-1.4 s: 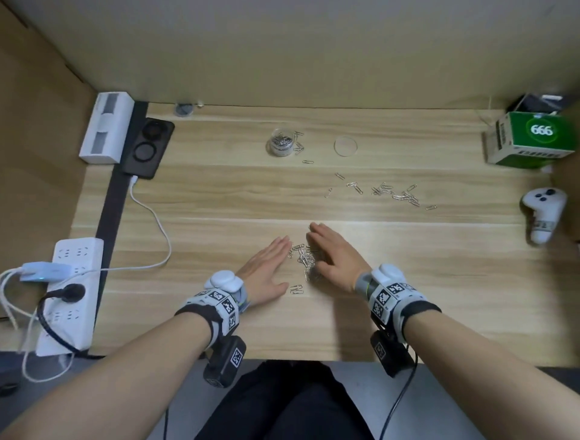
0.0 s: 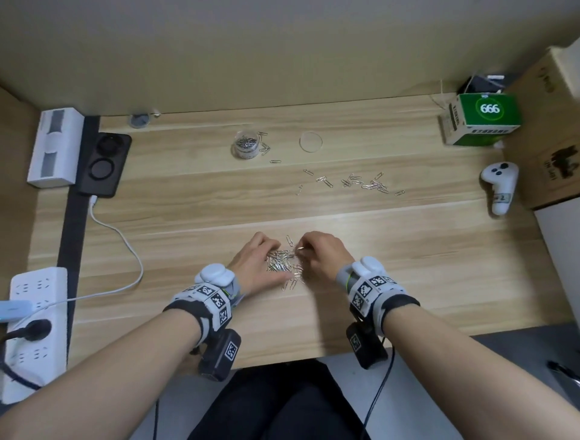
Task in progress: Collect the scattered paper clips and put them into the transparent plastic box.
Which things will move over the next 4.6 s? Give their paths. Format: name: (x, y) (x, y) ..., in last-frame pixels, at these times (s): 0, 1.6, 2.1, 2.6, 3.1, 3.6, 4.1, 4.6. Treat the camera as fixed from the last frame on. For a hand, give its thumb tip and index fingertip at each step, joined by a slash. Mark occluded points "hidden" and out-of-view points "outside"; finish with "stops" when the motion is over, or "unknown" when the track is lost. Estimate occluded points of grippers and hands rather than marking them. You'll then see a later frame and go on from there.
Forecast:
pile of silver paper clips: (285, 265) (290, 277) stops
loose group of silver paper clips: (367, 184) (367, 184) (367, 184) (367, 184) (367, 184) (367, 184) (353, 178) (319, 186)
bunch of silver paper clips: (275, 260) (252, 140) hidden hidden hidden hidden hidden hidden
bunch of silver paper clips: (298, 249) (274, 151) (244, 133) (239, 131) hidden hidden hidden hidden
left hand: (292, 277)/(281, 247) (248, 137)/(248, 135) (220, 131)/(224, 123) (213, 144)/(219, 137) (223, 159)/(229, 153) (236, 188)/(247, 180) (292, 200)/(292, 171) (274, 206)/(287, 190)
right hand: (303, 256)/(300, 254) (278, 155)/(278, 152) (250, 135)/(249, 132) (247, 127)/(236, 122) (272, 152)/(256, 134) (291, 186)/(268, 166) (363, 191)/(371, 168) (333, 204)/(342, 174)

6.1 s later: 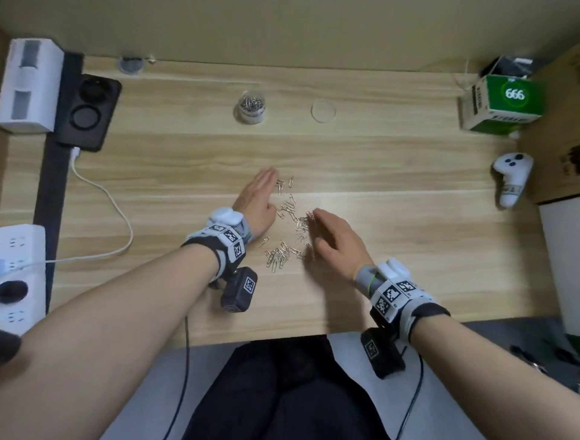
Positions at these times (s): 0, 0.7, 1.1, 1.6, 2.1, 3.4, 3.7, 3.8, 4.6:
pile of silver paper clips: (290, 236) (284, 244) (293, 247) (292, 239) (292, 239) (292, 239) (292, 239) (292, 239) (305, 254)
bunch of silver paper clips: hidden hidden hidden (288, 240) (256, 140) hidden hidden hidden hidden
bunch of silver paper clips: hidden hidden (310, 241) (320, 235) (299, 148) (247, 97) hidden hidden hidden
left hand: (267, 204)/(274, 170) (274, 274)/(265, 224) (289, 264)/(279, 228) (290, 249)/(284, 246) (261, 152)/(253, 154) (212, 123)/(215, 116) (235, 151)/(243, 145) (247, 167)/(255, 163) (286, 226)/(300, 195)
right hand: (319, 243)/(316, 214) (294, 257)/(300, 232) (307, 247)/(315, 244) (319, 237)/(323, 237) (298, 158)/(300, 160) (255, 94)/(248, 90) (293, 129)/(286, 122) (298, 158)/(296, 145) (331, 267)/(339, 241)

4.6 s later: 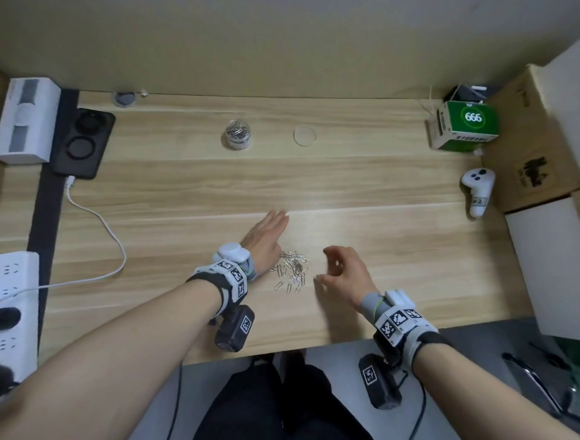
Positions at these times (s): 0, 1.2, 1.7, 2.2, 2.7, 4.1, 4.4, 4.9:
bunch of silver paper clips: hidden hidden (291, 261) (256, 200) (239, 124) hidden hidden hidden
few silver paper clips: hidden (298, 251) (328, 252) (299, 199) (265, 136) (231, 115) hidden hidden
left hand: (273, 242)/(285, 213) (285, 285)/(270, 244) (291, 269)/(285, 265) (260, 200)/(254, 204) (241, 126)/(237, 125) (201, 144)/(200, 136) (198, 149)/(196, 140) (253, 237)/(251, 227)
right hand: (316, 279)/(323, 254) (300, 250)/(309, 252) (324, 256)/(334, 259) (298, 200)/(309, 203) (266, 137)/(276, 140) (239, 114)/(225, 115) (244, 113)/(227, 111) (297, 202)/(289, 201)

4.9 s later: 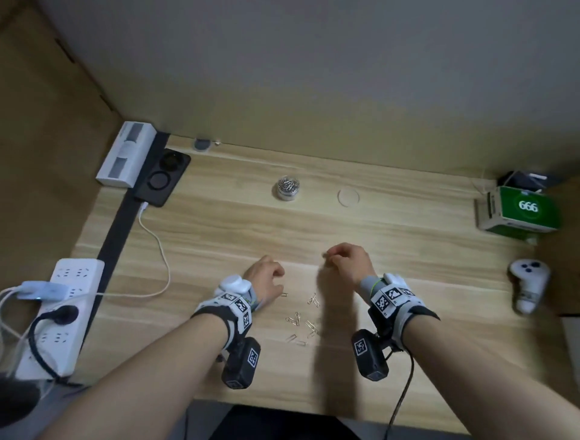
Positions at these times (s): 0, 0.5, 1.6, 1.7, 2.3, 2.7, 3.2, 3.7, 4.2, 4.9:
pile of silver paper clips: (304, 325) (310, 325) (305, 310) (303, 315) (321, 326) (308, 322) (299, 318) (317, 323) (322, 328) (316, 323)
few silver paper clips: hidden hidden hidden hidden hidden hidden (308, 321) (348, 311) (343, 308) (343, 309)
left hand: (283, 288)/(284, 277) (305, 349)/(298, 300) (276, 299)/(287, 298) (274, 299)/(284, 298) (302, 323)/(315, 315) (260, 321)/(275, 310) (276, 324)/(286, 311) (306, 329)/(299, 301) (303, 326)/(309, 325) (303, 322)/(298, 309)
right hand: (332, 263)/(324, 260) (317, 332)/(328, 298) (305, 319)/(312, 294) (304, 324)/(306, 301) (342, 330)/(345, 312) (305, 348)/(317, 313) (308, 327)/(312, 323) (345, 315)/(354, 315) (339, 313)/(347, 314) (338, 315)/(347, 315)

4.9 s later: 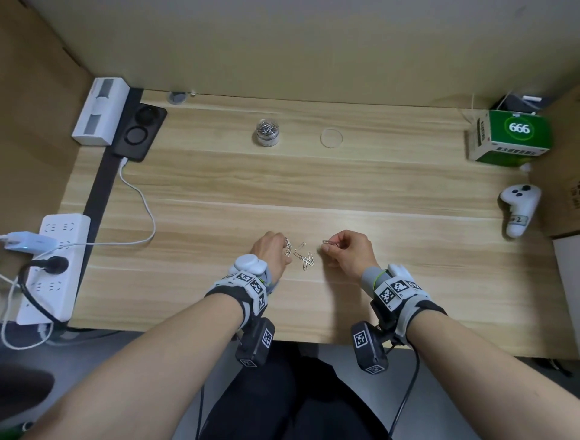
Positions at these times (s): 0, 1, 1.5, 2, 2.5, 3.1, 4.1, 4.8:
pile of silver paper clips: (301, 258) (295, 253) (295, 253) (295, 253) (295, 253) (295, 253) (299, 253) (287, 250)
few silver paper clips: (326, 242) (314, 201) (293, 140) (263, 115) (260, 124) hidden hidden hidden
left hand: (288, 258)/(283, 247) (273, 210)/(279, 208) (266, 117)/(267, 113) (247, 121)/(248, 117) (233, 135)/(237, 132) (271, 204)/(276, 197) (290, 258)/(287, 256) (275, 256)/(273, 240)
right hand: (323, 248)/(330, 247) (310, 204)/(317, 203) (292, 144)/(296, 142) (263, 119)/(267, 116) (269, 125)/(259, 119) (314, 185)/(310, 181) (316, 257)/(317, 258) (297, 256)/(303, 247)

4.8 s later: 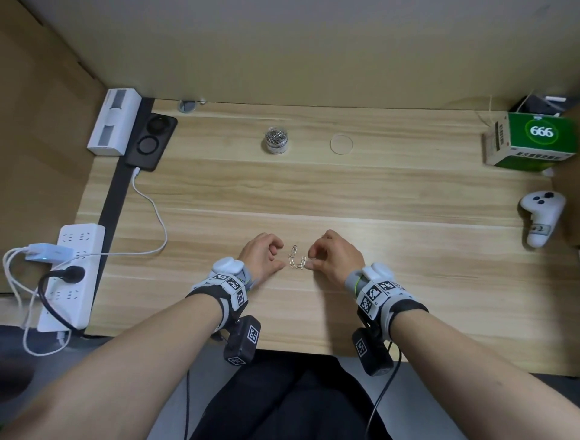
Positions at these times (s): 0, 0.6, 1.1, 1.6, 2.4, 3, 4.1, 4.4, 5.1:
pile of silver paper clips: (296, 260) (316, 260) (320, 260) (314, 263) hidden hidden hidden hidden hidden
few silver paper clips: hidden (307, 259) (309, 263) (300, 261) (285, 182) (275, 125) hidden hidden hidden
silver paper clip: hidden hidden hidden (321, 260) (304, 156) (289, 130) hidden hidden hidden
silver paper clip: hidden hidden hidden hidden hidden hidden (262, 134) (261, 159) (290, 239)
left hand: (284, 266)/(282, 250) (308, 264)/(304, 255) (298, 262)/(303, 261) (292, 259)/(295, 258) (275, 147)/(275, 145) (279, 127)/(279, 123) (247, 160)/(262, 134) (246, 183)/(260, 164) (277, 248)/(289, 238)
right hand: (306, 266)/(312, 257) (328, 255)/(339, 256) (329, 263)/(332, 254) (331, 260)/(330, 259) (308, 161)/(308, 162) (294, 135)/(294, 135) (307, 148)/(302, 149) (311, 174)/(303, 176) (316, 264)/(319, 254)

